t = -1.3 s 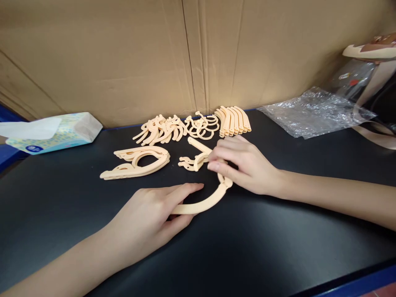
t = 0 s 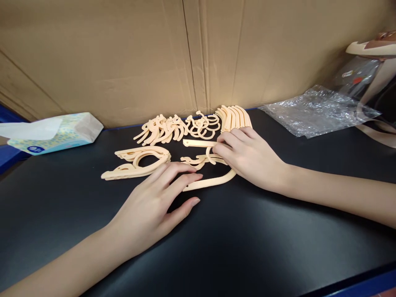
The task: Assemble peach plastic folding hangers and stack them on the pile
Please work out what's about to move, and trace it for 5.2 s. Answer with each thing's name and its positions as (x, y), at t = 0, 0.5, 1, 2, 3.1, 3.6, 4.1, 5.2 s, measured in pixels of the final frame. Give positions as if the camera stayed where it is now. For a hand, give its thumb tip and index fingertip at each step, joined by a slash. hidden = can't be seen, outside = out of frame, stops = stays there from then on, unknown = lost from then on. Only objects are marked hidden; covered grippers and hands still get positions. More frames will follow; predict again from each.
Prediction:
peach hooked hanger extension arm: (198, 164) (198, 164) (198, 164) (198, 165) (179, 186) (164, 211) (160, 185) hidden
peach hooked hanger extension arm: (202, 158) (202, 158) (202, 158) (206, 166) (197, 171) stops
left hand: (195, 196)/(201, 179) (197, 199)/(196, 166) (195, 194)/(195, 170) (192, 194)/(195, 174) (162, 171)/(183, 167) (164, 184)/(169, 186) (168, 175)/(172, 139) (202, 221)/(214, 220)
right hand: (224, 150)/(219, 153) (226, 150)/(221, 154) (225, 151)/(221, 155) (225, 152)/(221, 156) (227, 149)/(219, 155) (227, 150)/(219, 156) (226, 150)/(220, 154) (207, 205)/(201, 202)

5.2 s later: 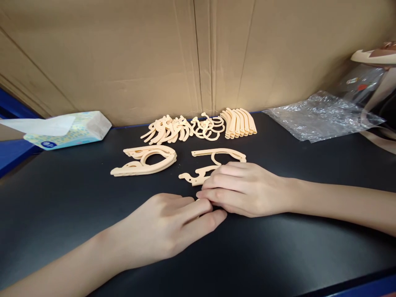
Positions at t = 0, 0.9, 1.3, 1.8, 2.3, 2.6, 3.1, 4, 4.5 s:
peach hooked hanger extension arm: hidden hidden hidden (205, 200) (186, 185) (187, 181) (188, 183) stops
left hand: (208, 218)/(219, 218) (202, 216)/(203, 227) (206, 218)/(212, 213) (205, 207)/(205, 192) (190, 186)/(192, 181) (187, 182)/(182, 195) (188, 184)/(182, 197) (199, 191)/(182, 197) (199, 191)/(180, 197)
right hand: (213, 202)/(206, 200) (212, 210)/(215, 206) (213, 202)/(219, 205) (215, 195)/(222, 196) (213, 181)/(216, 175) (212, 181)/(218, 178) (214, 180)/(216, 179) (212, 185)/(220, 184) (214, 185)/(221, 184)

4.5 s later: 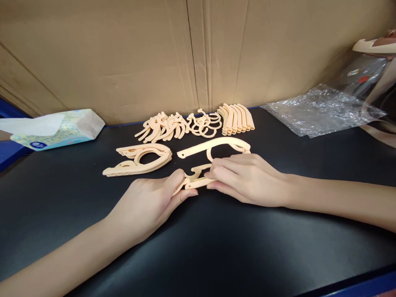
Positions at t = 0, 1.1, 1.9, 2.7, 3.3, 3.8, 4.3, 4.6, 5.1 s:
peach hooked hanger extension arm: (181, 186) (182, 190) (182, 190) (182, 190) (182, 192) stops
left hand: (193, 191)/(174, 197) (191, 195)/(175, 200) (193, 196)/(180, 196) (191, 198)/(178, 196) (193, 199)/(181, 195) (193, 199)/(180, 197) (193, 199)/(176, 200) (196, 197)/(176, 195) (192, 195)/(176, 198)

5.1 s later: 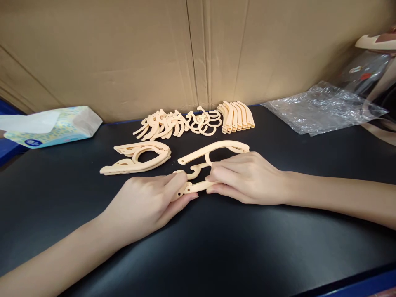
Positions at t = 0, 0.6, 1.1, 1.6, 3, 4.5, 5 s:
peach hooked hanger extension arm: (181, 192) (181, 194) (180, 195) (180, 196) (179, 198) (185, 211) (190, 188)
left hand: (191, 194)/(175, 197) (190, 194)/(173, 203) (191, 193)/(175, 200) (191, 194)/(175, 201) (191, 191)/(174, 201) (182, 216)/(201, 204) (182, 191)/(202, 197)
right hand: (210, 185)/(217, 185) (209, 185)/(220, 187) (210, 186)/(219, 187) (210, 187)/(218, 188) (209, 188)/(218, 187) (211, 160)/(206, 156) (217, 152)/(208, 154)

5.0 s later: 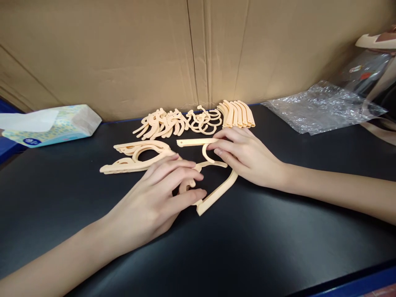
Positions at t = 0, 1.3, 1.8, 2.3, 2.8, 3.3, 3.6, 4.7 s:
peach folding hanger frame: (218, 166) (215, 170) (216, 168) (211, 163) (208, 165) (205, 169) (200, 175) (193, 175)
peach hooked hanger extension arm: (191, 186) hidden hidden hidden (191, 168) (190, 166) (190, 160) (194, 156)
peach hooked hanger extension arm: (200, 166) (200, 166) (200, 166) (200, 166) (204, 162) (208, 163) (212, 172) (212, 176)
left hand: (183, 190)/(203, 196) (202, 222)/(204, 205) (194, 207)/(205, 203) (190, 186)/(197, 178) (187, 178)/(188, 171) (190, 180)/(189, 167) (189, 180)/(194, 160) (188, 180)/(196, 169)
right hand: (217, 151)/(209, 153) (217, 152)/(206, 148) (217, 153)/(206, 150) (216, 154)/(207, 153) (212, 160)/(205, 161) (211, 170)/(199, 166) (216, 170)/(199, 171) (211, 188)/(212, 186)

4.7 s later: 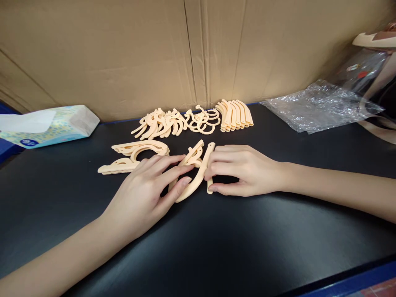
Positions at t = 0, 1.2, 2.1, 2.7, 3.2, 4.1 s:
peach folding hanger frame: (192, 175) (188, 179) (189, 183) (189, 183) (188, 178) (189, 178)
peach hooked hanger extension arm: (192, 155) (197, 161) (202, 170) (202, 170) (200, 167) (201, 163)
peach hooked hanger extension arm: (210, 176) (214, 150) (212, 150) stops
left hand: (186, 179)/(194, 168) (177, 176)/(193, 173) (180, 176)/(190, 177) (176, 179)/(194, 175) (182, 179)/(193, 176) (195, 200)/(213, 185)
right hand: (210, 187)/(210, 185) (217, 146)/(221, 154) (216, 149)/(219, 153) (211, 160)/(214, 164) (210, 175)/(215, 176) (211, 156)/(207, 154)

